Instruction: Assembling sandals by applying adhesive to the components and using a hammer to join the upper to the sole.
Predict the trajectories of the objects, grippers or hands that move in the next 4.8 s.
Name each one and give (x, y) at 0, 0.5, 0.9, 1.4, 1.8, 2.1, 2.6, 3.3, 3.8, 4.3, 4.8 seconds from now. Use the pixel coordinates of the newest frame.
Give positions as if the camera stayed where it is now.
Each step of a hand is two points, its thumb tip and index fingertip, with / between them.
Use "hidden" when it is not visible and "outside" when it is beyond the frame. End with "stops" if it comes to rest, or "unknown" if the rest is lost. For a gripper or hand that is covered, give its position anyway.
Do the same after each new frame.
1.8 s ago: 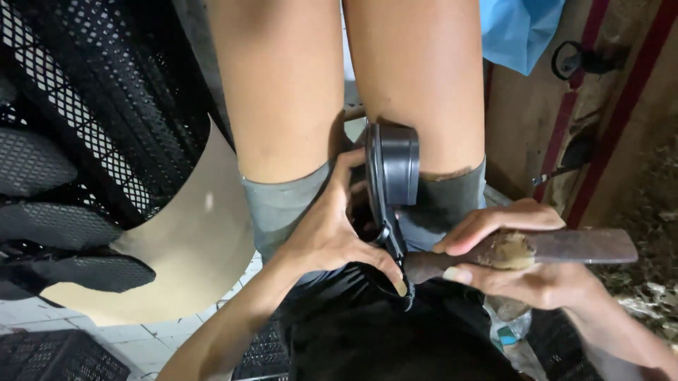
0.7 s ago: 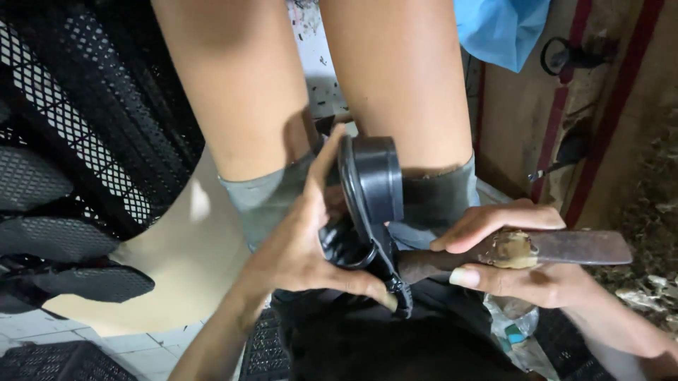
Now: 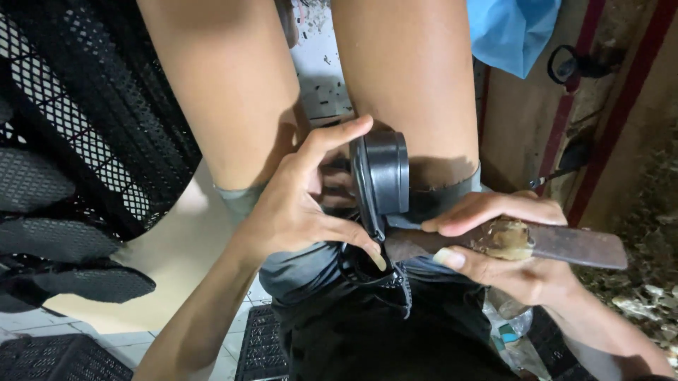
black strappy heeled sandal: (377, 220) (380, 223) (386, 225) (382, 217) (382, 209) (378, 214) outside outside outside outside (371, 238)
cobbler's hammer with black grip: (506, 241) (521, 238) (514, 239) (540, 268) (565, 249) (558, 157) outside outside outside outside (493, 241)
left hand: (373, 257)/(368, 125) (365, 255)/(366, 127) (375, 242)/(377, 136) (335, 182)/(367, 133) (347, 152)/(367, 129) (344, 147)/(366, 132) outside/(377, 317) outside/(418, 360) outside (358, 364)/(410, 318) (334, 124)/(367, 136)
right hand: (445, 254)/(445, 230) (458, 254)/(455, 220) (451, 261)/(451, 226) (484, 274)/(479, 233) (472, 238)/(490, 199) (467, 178)/(458, 136) outside outside outside outside (431, 219)/(427, 220)

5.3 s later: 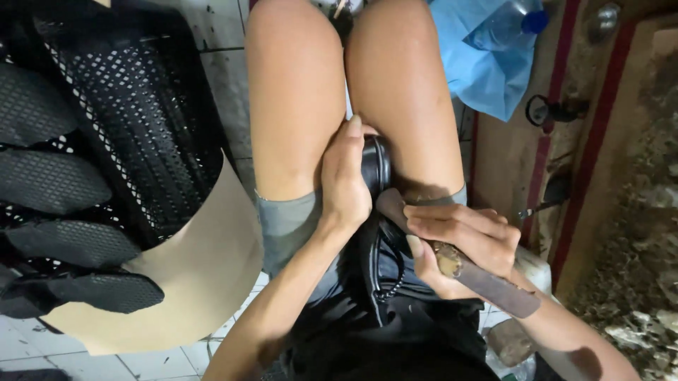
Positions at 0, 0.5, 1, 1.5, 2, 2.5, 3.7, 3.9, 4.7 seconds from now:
black strappy heeled sandal: (377, 228) (381, 233) (380, 226) (378, 227) (388, 235) (383, 233) (348, 226) (374, 213) (391, 212)
cobbler's hammer with black grip: (452, 259) (487, 275) (489, 280) (482, 280) (490, 273) (481, 286) (461, 268) (525, 261) (498, 249)
left hand: (355, 125)/(379, 137) (378, 232)/(379, 144) (382, 231)/(378, 141) (386, 226)/(379, 142) (384, 249)/(381, 144) (388, 252)/(385, 149) (383, 262)/(372, 215) (395, 261)/(372, 190) (401, 252)/(395, 209)
right hand: (417, 235)/(409, 226) (449, 261)/(445, 242) (448, 258)/(443, 243) (435, 254)/(426, 249) (453, 270)/(447, 255) (433, 268)/(429, 265) (416, 282)/(450, 239) (497, 285)/(494, 255) (460, 252)/(458, 238)

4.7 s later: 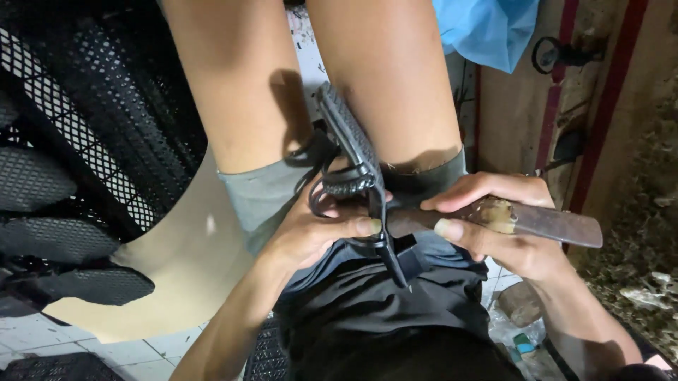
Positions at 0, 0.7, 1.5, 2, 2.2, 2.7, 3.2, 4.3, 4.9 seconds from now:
black strappy heeled sandal: (366, 185) (361, 176) (361, 190) (338, 170) (336, 149) (389, 212) (402, 155) (400, 153) (356, 176)
cobbler's hammer with black grip: (497, 216) (493, 246) (479, 68) outside outside stops
left hand: (377, 230)/(371, 181) (377, 207)/(375, 184) (358, 197)/(366, 181) (338, 200)/(336, 163) (351, 241)/(314, 141) (348, 234)/(359, 195) (344, 149)/(351, 118) (369, 129)/(361, 119) (382, 218)/(365, 186)
right hand: (441, 227)/(438, 211) (427, 231)/(438, 220) (446, 34)/(458, 14) unknown

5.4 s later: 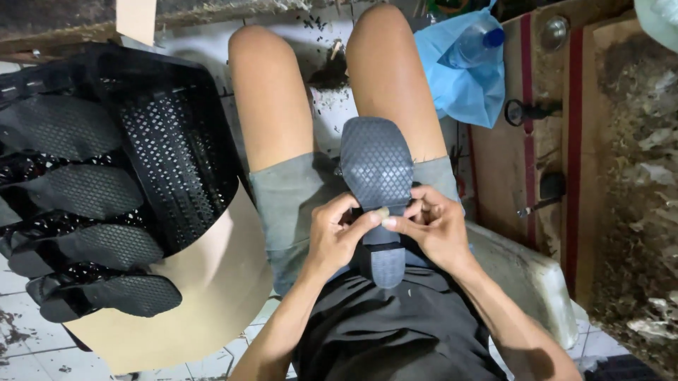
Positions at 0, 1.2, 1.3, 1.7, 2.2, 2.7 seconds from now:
black strappy heeled sandal: (379, 199) (395, 222) (392, 225) (397, 235) (357, 204) (354, 159)
left hand: (386, 214)/(376, 211) (387, 209)/(352, 195) (394, 202)/(371, 205) (381, 191)/(362, 213) (293, 156)/(305, 166) (315, 134)/(308, 124)
right hand: (390, 224)/(410, 198) (402, 209)/(413, 188) (395, 212)/(407, 193) (401, 189)/(414, 196) (443, 189)/(390, 168) (437, 165)/(413, 161)

